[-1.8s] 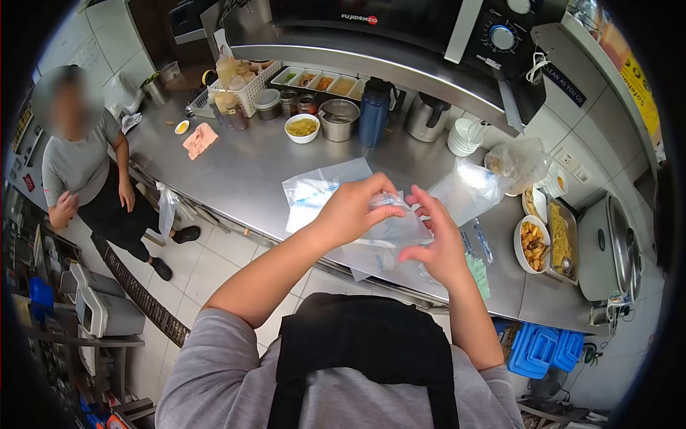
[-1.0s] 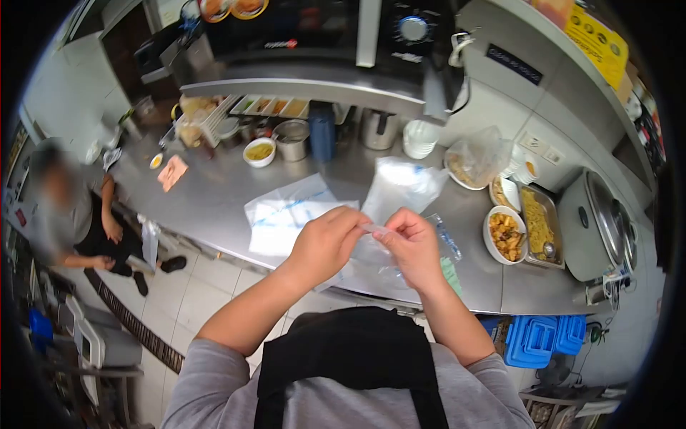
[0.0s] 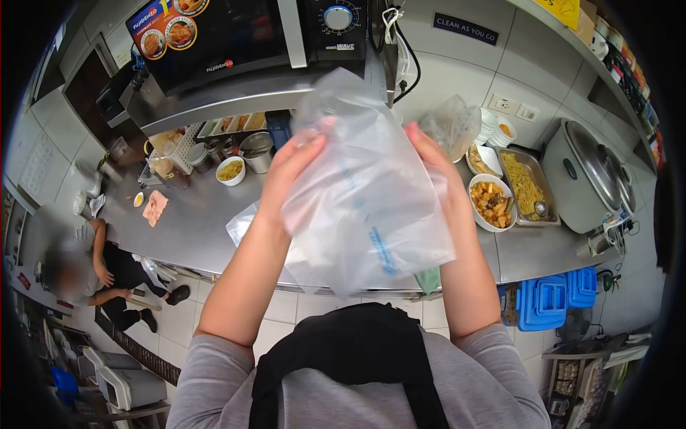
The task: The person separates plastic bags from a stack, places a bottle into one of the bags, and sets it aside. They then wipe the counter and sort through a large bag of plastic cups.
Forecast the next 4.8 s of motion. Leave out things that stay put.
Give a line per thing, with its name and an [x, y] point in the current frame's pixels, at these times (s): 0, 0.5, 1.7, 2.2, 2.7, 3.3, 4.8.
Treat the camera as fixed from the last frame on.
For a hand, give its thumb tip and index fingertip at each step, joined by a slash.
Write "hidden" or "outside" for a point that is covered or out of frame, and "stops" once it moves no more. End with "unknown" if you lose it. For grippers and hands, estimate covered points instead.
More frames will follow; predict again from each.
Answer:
clear plastic bag with blue print: [364, 188] [361, 190] [345, 186] [345, 186] [345, 186] hidden hidden
clear plastic bag with blue print: hidden hidden [304, 258] [329, 277] [312, 297] [363, 189] [365, 183]
left hand: [316, 136]/[330, 130] [335, 192]/[342, 189] [314, 251]/[317, 237] [346, 255]/[360, 249] [306, 253]/[340, 266] [337, 205]/[343, 203] [271, 220]/[272, 218]
right hand: [408, 127]/[398, 134] [369, 197]/[362, 198] [344, 227]/[349, 201] [403, 197]/[400, 223] [449, 196]/[437, 212] [369, 197]/[366, 202] [373, 260]/[375, 250]

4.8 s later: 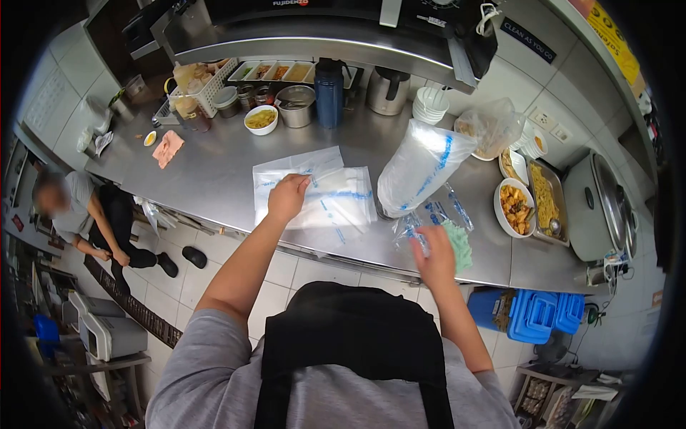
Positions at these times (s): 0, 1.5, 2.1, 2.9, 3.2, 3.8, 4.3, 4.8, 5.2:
clear plastic bag with blue print: [300, 172] [437, 245] [566, 283] [393, 149] [354, 180] [501, 288] [509, 278] [529, 255] [595, 259]
left hand: [306, 178]/[306, 176] [381, 206]/[383, 196] [429, 195]/[439, 202] [380, 160]/[390, 165] [366, 180]/[368, 172] [419, 230]/[412, 214] [431, 218]/[442, 210] [430, 198]/[441, 191] [457, 200]/[455, 215]
right hand: [415, 239]/[420, 229] [413, 204]/[414, 214] [496, 184]/[487, 193] [434, 171]/[419, 173] [409, 208]/[423, 186] [418, 232]/[426, 216] [447, 201]/[451, 204] [463, 195]/[465, 206] [530, 179]/[519, 185]

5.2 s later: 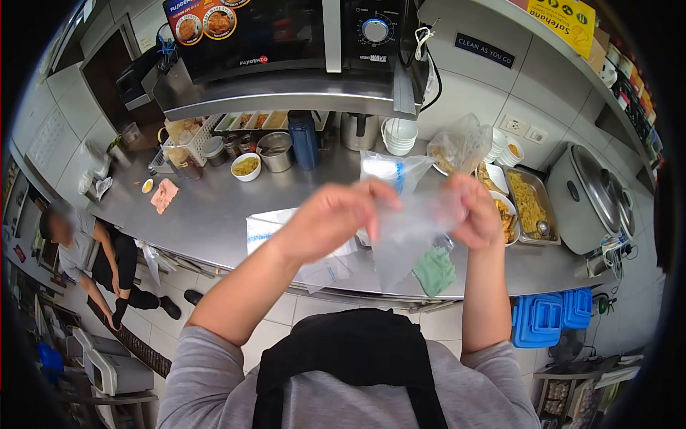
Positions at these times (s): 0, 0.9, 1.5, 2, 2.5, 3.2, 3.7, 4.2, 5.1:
clear plastic bag with blue print: [409, 234] [385, 195] [371, 199] [374, 191] [374, 191] [374, 191] [374, 191] hidden hidden
clear plastic bag with blue print: hidden hidden hidden hidden [287, 217] [237, 269] [391, 292] [384, 235] [383, 197]
green cloth: [434, 270] [434, 270] [434, 270] [411, 264] [410, 255] [396, 262] stops
left hand: [379, 217]/[384, 231] [354, 211]/[359, 210] [353, 209]/[355, 209] [289, 210]/[283, 202] [301, 210]/[300, 208] [319, 233]/[323, 234] [360, 268]/[359, 271] [365, 154]/[378, 169] [356, 178]/[365, 188]
right hand: [466, 186]/[457, 194] [389, 201]/[387, 204] [383, 219]/[391, 201] [431, 271]/[440, 266] [400, 270]/[407, 262] [346, 231]/[344, 229] [452, 225]/[442, 228] [442, 168]/[438, 170] [412, 181]/[403, 180]

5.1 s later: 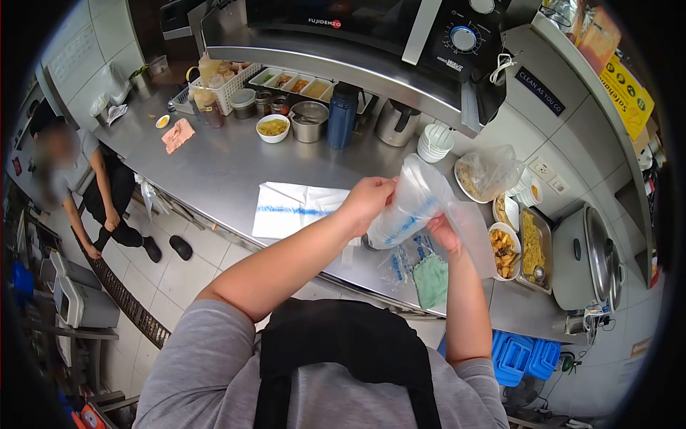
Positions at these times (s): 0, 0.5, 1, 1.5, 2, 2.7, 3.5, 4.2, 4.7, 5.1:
clear plastic bag with blue print: [439, 209] [433, 190] [419, 202] [423, 194] [423, 194] [423, 194] [423, 194] hidden hidden hidden
clear plastic bag with blue print: hidden hidden hidden hidden [394, 219] [454, 255] [511, 255] [433, 196] [438, 192] [438, 192]
clear plastic bag with blue print: hidden hidden hidden hidden hidden hidden hidden hidden [356, 206] [377, 233]
green cloth: [431, 281] [431, 281] [431, 281] [430, 267] [449, 300] stops
left hand: [398, 175]/[403, 188] [378, 201]/[374, 205] [369, 206]/[366, 209] [336, 220]/[331, 213] [334, 218]/[336, 223] [368, 232]/[382, 223] [401, 244]/[403, 243] [385, 201]/[385, 198] [327, 200]/[327, 196] [347, 226]/[374, 217]
right hand: [446, 195]/[437, 190] [414, 210]/[411, 213] [393, 230]/[407, 212] [420, 279]/[432, 267] [394, 263]/[405, 244] [413, 231]/[413, 245] [490, 217]/[481, 223] [408, 211]/[406, 212] [413, 246]/[430, 225] [418, 226]/[438, 201]

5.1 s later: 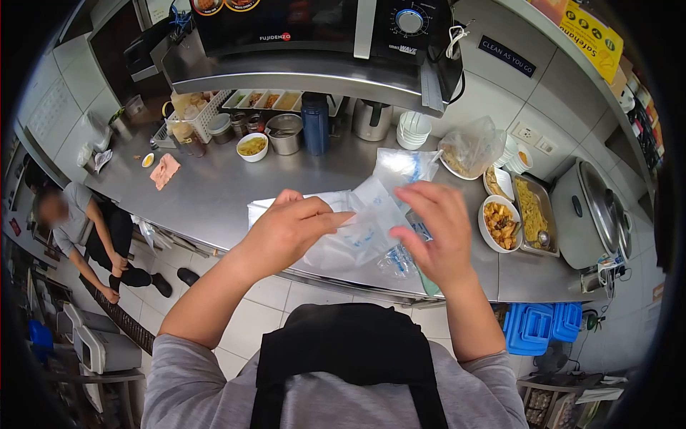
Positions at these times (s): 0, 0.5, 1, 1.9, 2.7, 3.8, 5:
clear plastic bag with blue print: [356, 231] [343, 254] [376, 244] [411, 210] [399, 171] [399, 182] hidden
bundle of nested plastic bags: [403, 175] [403, 175] [403, 175] [403, 175] [403, 175] [395, 186] [416, 145]
left hand: [326, 229]/[349, 215] [352, 250]/[358, 217] [381, 256]/[400, 236] [365, 146]/[367, 162] [364, 182]/[373, 188] [358, 186]/[355, 175] [368, 172]/[374, 179]
right hand: [391, 216]/[403, 188] [369, 226]/[374, 220] [408, 240]/[416, 243] [417, 152]/[415, 155] [404, 181]/[397, 184] [376, 217]/[394, 191] [381, 196]/[405, 168]

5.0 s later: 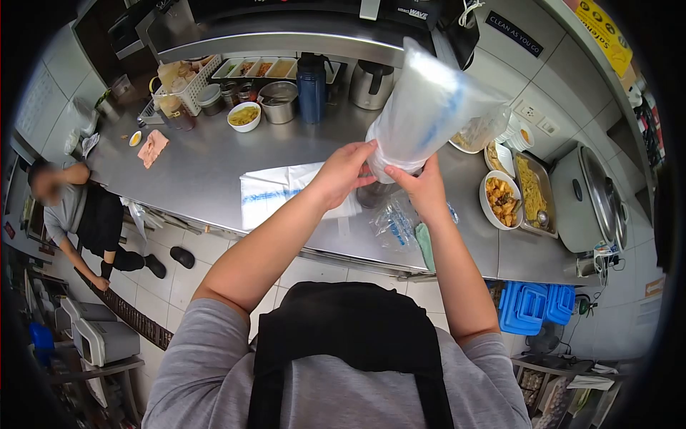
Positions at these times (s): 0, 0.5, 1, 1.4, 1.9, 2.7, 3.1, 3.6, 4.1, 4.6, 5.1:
bundle of nested plastic bags: [423, 113] [529, 170] [406, 140] stops
brown sauce bottle with red cap: [375, 193] [375, 193] [389, 172] [404, 186] [397, 178] stops
green cloth: [426, 247] [426, 247] [426, 247] [426, 247] [439, 230] [437, 236] stops
small stack of clear plastic bags: hidden hidden hidden hidden [336, 205] [345, 215] [310, 177] [316, 186] [316, 184] [316, 177] [304, 175]
clear plastic bag with blue print: hidden hidden hidden hidden hidden hidden hidden hidden hidden [326, 210] [352, 215]
left hand: [373, 138]/[377, 147] [394, 174]/[374, 122] [394, 213]/[369, 177] [396, 195]/[390, 158] [346, 203]/[329, 177] [324, 206]/[326, 210] [276, 170]/[282, 167] [302, 220]/[304, 208] [300, 208]/[306, 202] [292, 233]/[297, 199] [347, 205]/[359, 185]
right hand: [387, 165]/[411, 136] [469, 177]/[483, 163] [407, 229]/[427, 204] [383, 212]/[408, 176] [431, 238]/[440, 223] [372, 211]/[379, 183] [343, 187]/[333, 179] [323, 219]/[326, 218] [325, 215]/[327, 207] [350, 196]/[354, 193] [370, 191]/[369, 198]

